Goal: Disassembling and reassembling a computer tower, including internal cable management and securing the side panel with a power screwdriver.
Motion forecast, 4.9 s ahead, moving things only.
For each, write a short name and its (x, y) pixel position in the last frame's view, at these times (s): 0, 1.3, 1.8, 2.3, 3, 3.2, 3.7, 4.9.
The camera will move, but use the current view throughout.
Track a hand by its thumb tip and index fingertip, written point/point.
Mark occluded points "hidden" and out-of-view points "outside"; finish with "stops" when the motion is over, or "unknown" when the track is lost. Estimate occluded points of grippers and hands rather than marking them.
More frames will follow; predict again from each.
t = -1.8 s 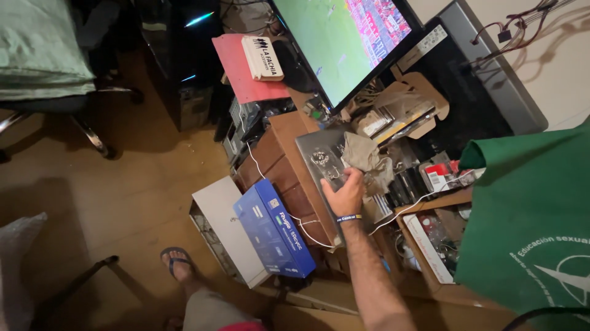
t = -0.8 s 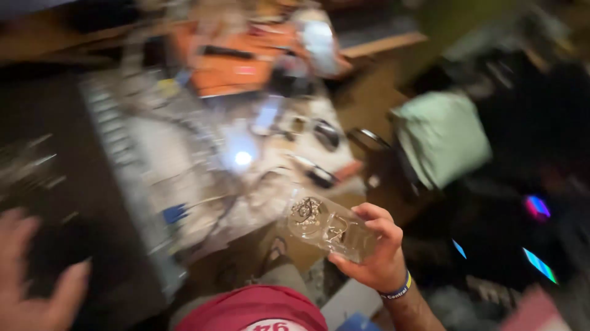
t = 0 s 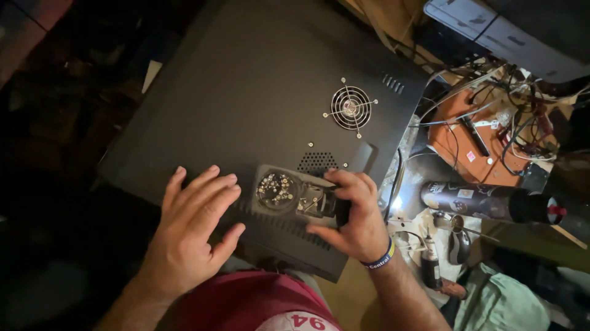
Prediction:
left hand: (241, 220)/(237, 190) (249, 205)/(247, 201) (247, 204)/(247, 200) (248, 203)/(248, 198) (248, 200)/(245, 198) (247, 202)/(247, 198) (250, 203)/(248, 198) (257, 214)/(248, 196)
right hand: (309, 231)/(338, 196) (282, 189)/(269, 184) (300, 195)/(295, 190) (287, 205)/(275, 190) (276, 218)/(270, 189) (279, 221)/(274, 199) (280, 194)/(275, 188) (302, 198)/(304, 200)

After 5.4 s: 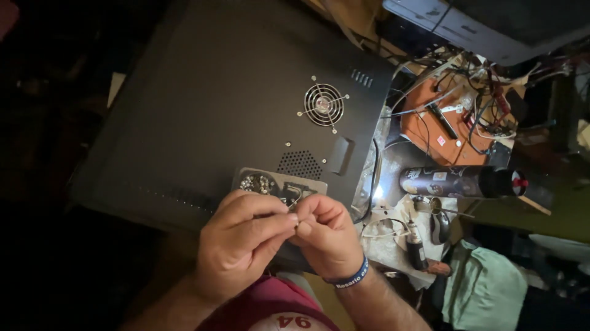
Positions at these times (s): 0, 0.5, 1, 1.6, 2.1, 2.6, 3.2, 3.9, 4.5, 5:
black and orange power screwdriver: (417, 254) (417, 254) (417, 254) (488, 292) (473, 310) (469, 309) (466, 309) (437, 284) (407, 265) (389, 256)
small metal screw: (296, 217) (337, 225) (419, 305) (404, 315) (408, 304) (414, 307) (421, 307) (387, 269) (340, 235) (335, 233)
left hand: (290, 225)/(294, 223) (321, 232)/(324, 231) (404, 298)/(397, 312) (382, 313)/(399, 314) (384, 299)/(398, 300) (391, 301)/(401, 303) (396, 301)/(404, 308) (372, 267)/(374, 265) (334, 237)/(333, 230) (330, 235)/(330, 226)
right hand: (298, 225)/(301, 224) (329, 246)/(323, 223) (414, 281)/(425, 252) (493, 321)/(460, 291) (483, 301)/(440, 312) (478, 300)/(436, 309) (475, 301)/(437, 310) (447, 282)/(426, 309) (418, 266)/(382, 273) (401, 263)/(372, 263)

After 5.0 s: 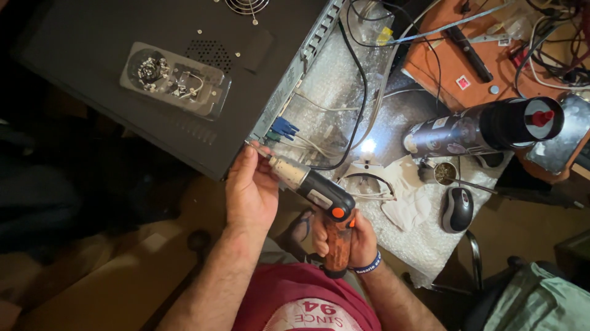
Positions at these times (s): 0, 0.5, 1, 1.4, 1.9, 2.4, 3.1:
left hand: (251, 150)/(256, 142) (252, 149)/(256, 142) (252, 149)/(256, 141) (255, 151)/(256, 140) (256, 150)/(256, 141) (256, 150)/(256, 141) (149, 158)/(160, 158)
right hand: (355, 217)/(316, 206) (358, 214)/(315, 198) (357, 216)/(315, 203) (357, 211)/(314, 203) (357, 207)/(311, 203) (356, 206)/(311, 202) (356, 207)/(326, 233)

